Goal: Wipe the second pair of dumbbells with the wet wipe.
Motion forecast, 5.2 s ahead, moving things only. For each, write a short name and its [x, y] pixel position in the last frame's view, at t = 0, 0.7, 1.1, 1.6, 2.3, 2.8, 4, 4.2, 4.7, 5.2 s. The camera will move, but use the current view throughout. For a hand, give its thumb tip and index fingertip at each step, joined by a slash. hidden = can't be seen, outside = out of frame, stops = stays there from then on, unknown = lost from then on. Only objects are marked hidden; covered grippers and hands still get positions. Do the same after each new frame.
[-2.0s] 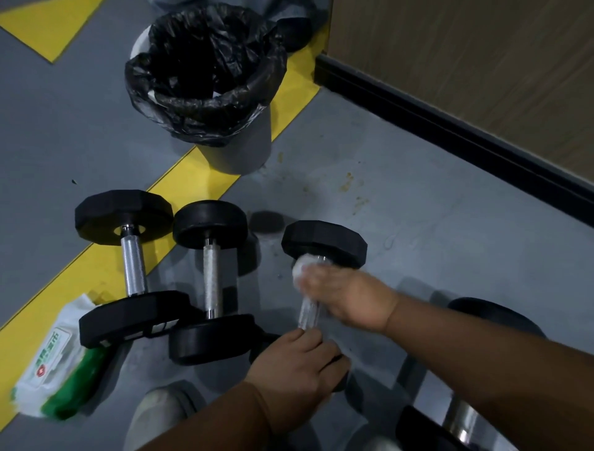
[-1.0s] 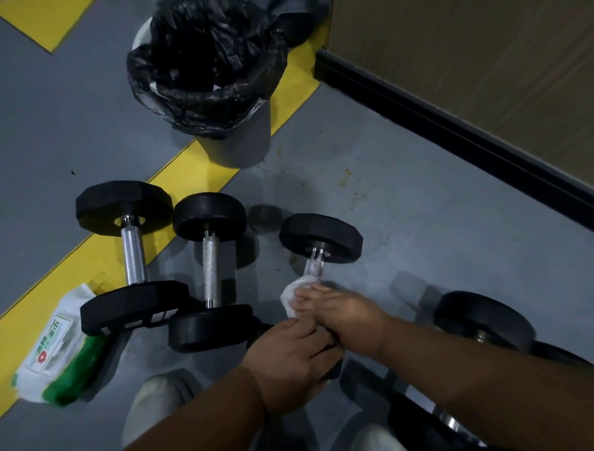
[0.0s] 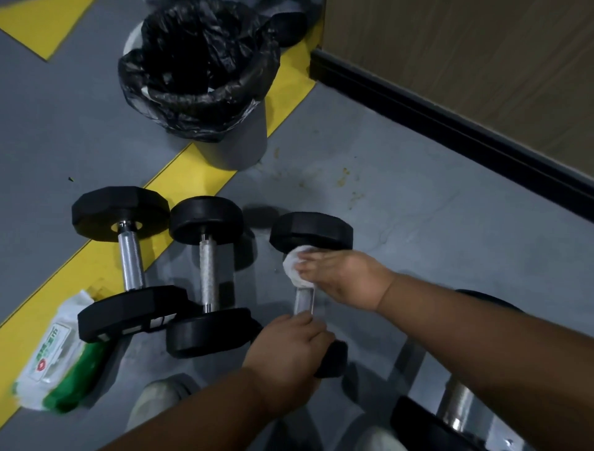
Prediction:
white wet wipe: [297, 266] [293, 295] [292, 290] [272, 302] [269, 272] [270, 282] [271, 277] [269, 289] [268, 300] [267, 272]
black faceted dumbbell: [305, 291] [303, 295] [302, 295] [283, 297] stops
left hand: [320, 375]/[326, 351] [331, 359]/[347, 334] [334, 352]/[339, 341] [304, 371]/[312, 336] [326, 363]/[328, 348] [322, 386]/[307, 342] [329, 366]/[306, 330] [309, 389]/[312, 366] [313, 379]/[317, 352] [314, 392]/[317, 361]
right hand: [318, 278]/[301, 269] [317, 311]/[296, 304] [309, 311]/[293, 303] [300, 327]/[277, 322] [292, 291]/[268, 276] [295, 299]/[273, 288] [278, 302]/[268, 270] [280, 312]/[270, 303] [297, 311]/[271, 307] [300, 283]/[270, 279]

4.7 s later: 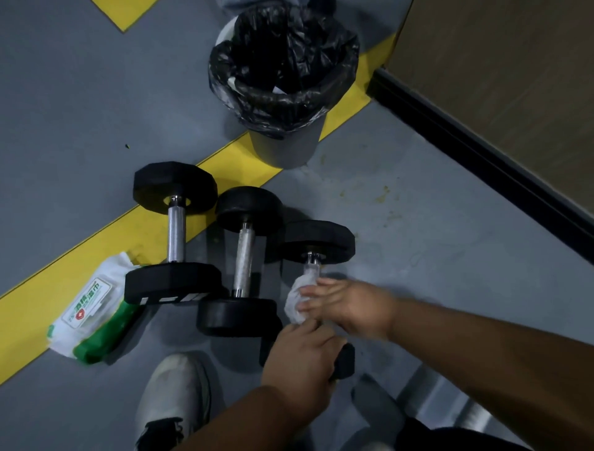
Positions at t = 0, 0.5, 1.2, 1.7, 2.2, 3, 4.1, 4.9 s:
white wet wipe: [300, 298] [302, 270] [288, 270] [288, 290] [291, 298] [295, 260] hidden [306, 296]
black faceted dumbbell: [310, 297] [313, 296] [298, 297] [298, 296] [299, 298] [302, 298] [318, 304] [313, 301]
left hand: [335, 382]/[343, 356] [335, 394]/[342, 365] [318, 377]/[327, 347] [322, 382]/[328, 340] [324, 386]/[329, 338] [327, 293]/[319, 287] [352, 288]/[350, 267] [330, 378]/[337, 380]
right hand: [325, 314]/[302, 304] [331, 287]/[305, 278] [329, 290]/[299, 276] [306, 310]/[293, 289] [311, 316]/[292, 314] [303, 303]/[289, 288] [331, 308]/[312, 303] [329, 314]/[305, 304]

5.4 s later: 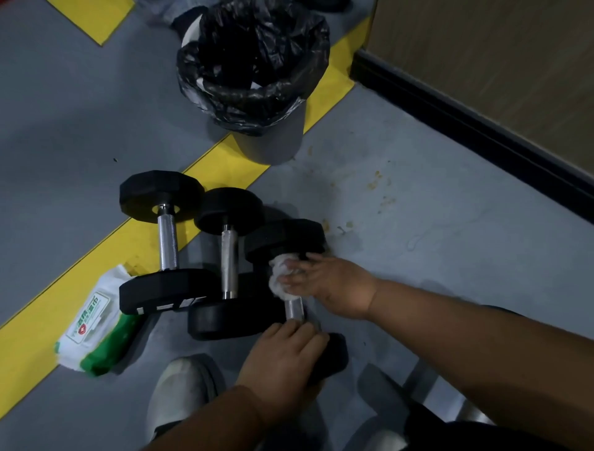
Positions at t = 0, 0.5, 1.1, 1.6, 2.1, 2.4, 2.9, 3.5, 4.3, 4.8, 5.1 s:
white wet wipe: [283, 276] [289, 281] [289, 279] [286, 272] [283, 289] [269, 277] [270, 294] [271, 277] [275, 281] [270, 291] [264, 290]
black faceted dumbbell: [292, 298] [299, 294] [299, 294] [300, 295] [295, 297] [278, 300] [281, 298] [274, 299] [282, 299] [275, 300] [270, 302]
left hand: [323, 376]/[324, 344] [334, 377]/[339, 340] [333, 374]/[345, 345] [343, 359]/[338, 324] [327, 368]/[332, 353] [308, 379]/[306, 348] [324, 379]/[317, 338] [310, 376]/[313, 354] [314, 369]/[316, 348] [296, 393]/[305, 378] [291, 379]/[302, 362]
right hand: [315, 290]/[283, 284] [315, 303]/[294, 299] [302, 298]/[292, 290] [299, 288]/[293, 286] [306, 297]/[287, 290] [290, 292]/[271, 271] [297, 328]/[271, 307] [283, 284]/[265, 266] [291, 294]/[272, 274] [281, 301]/[267, 295] [282, 310]/[261, 294]

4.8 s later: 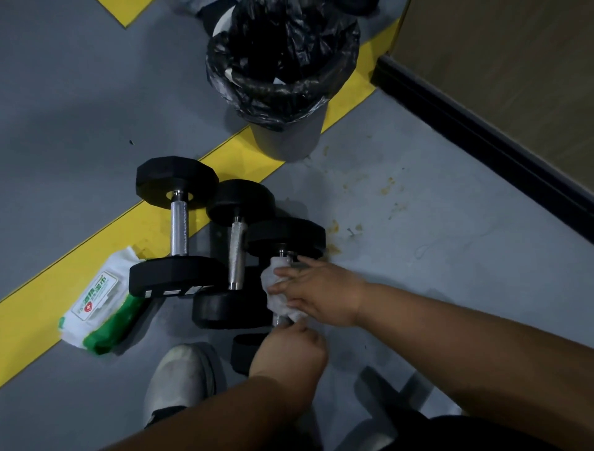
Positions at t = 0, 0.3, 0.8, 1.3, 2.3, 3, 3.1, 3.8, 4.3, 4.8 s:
white wet wipe: [278, 285] [272, 284] [275, 291] [276, 276] [267, 284] [273, 282] [273, 291] [275, 286] [266, 278] [270, 302]
left hand: [296, 388]/[307, 375] [294, 374]/[305, 358] [309, 364]/[312, 345] [306, 347]/[304, 332] [305, 368]/[306, 344] [295, 378]/[310, 342] [295, 382]/[308, 341] [294, 389]/[308, 340] stops
right hand: [288, 297]/[274, 289] [289, 305]/[269, 288] [301, 311]/[272, 289] [296, 289]/[274, 266] [292, 320]/[267, 295] [294, 308]/[272, 290] [300, 338]/[271, 322] [293, 303]/[288, 301] [281, 277]/[275, 273] [292, 333]/[273, 319]

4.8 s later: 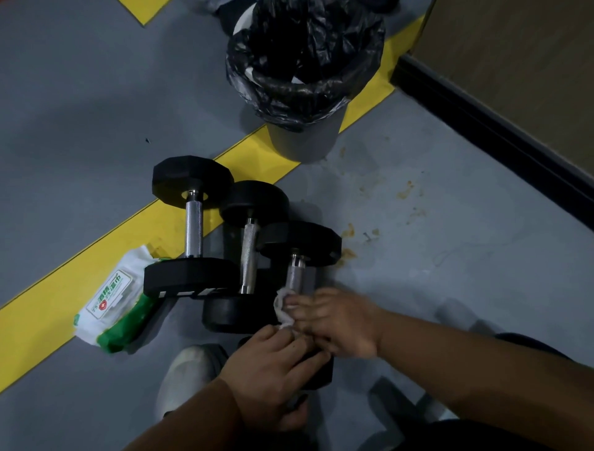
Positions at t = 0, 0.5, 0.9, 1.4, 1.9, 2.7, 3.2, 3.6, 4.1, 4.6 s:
white wet wipe: [285, 308] [286, 277] [288, 289] [294, 289] [286, 287] [283, 284] [287, 274] [278, 302] [281, 294] [284, 281]
left hand: [310, 400]/[326, 351] [310, 398]/[326, 351] [339, 407]/[325, 367] [311, 397]/[313, 382] [312, 381]/[316, 364] [311, 396]/[315, 361] [307, 395]/[310, 379] [313, 383]/[325, 354] [311, 386]/[323, 353] [309, 386]/[320, 352]
right hand: [306, 341]/[287, 325] [300, 289]/[290, 282] [300, 298]/[289, 294] [308, 300]/[296, 296] [307, 298]/[289, 295] [301, 295]/[284, 290] [312, 291]/[294, 286] [297, 330]/[283, 320] [309, 306]/[284, 300] [306, 302]/[289, 296]

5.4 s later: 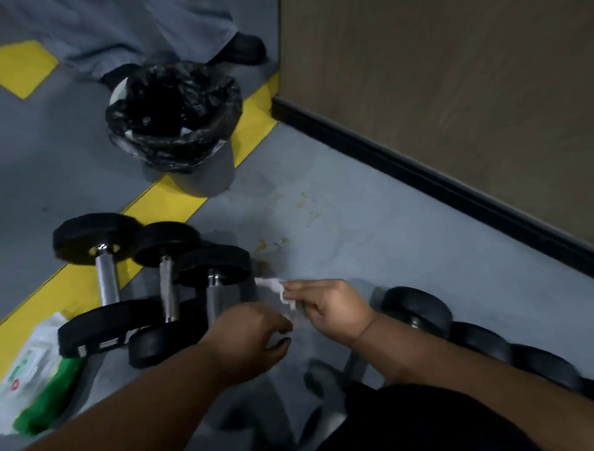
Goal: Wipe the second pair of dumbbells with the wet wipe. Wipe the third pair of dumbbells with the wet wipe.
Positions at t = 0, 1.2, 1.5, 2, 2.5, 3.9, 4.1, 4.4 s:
white wet wipe: [277, 291] [406, 328] [393, 353] [399, 333] [398, 333] [409, 344] [410, 340] [405, 348]
black round dumbbell: [401, 358] [412, 370] [409, 364] [411, 364] [409, 364] [410, 363] [405, 362] [404, 361]
left hand: [288, 343]/[287, 336] outside/[419, 415] outside/[412, 423] outside/[415, 419] outside/[412, 416] outside/[426, 419] [412, 450]/[429, 416] outside/[427, 431]
right hand: [303, 297]/[283, 295] [429, 347]/[414, 342] [404, 375]/[389, 357] [421, 345]/[397, 337] [421, 344]/[398, 338] [422, 348]/[417, 339] [420, 334]/[422, 341] [408, 359]/[415, 357]

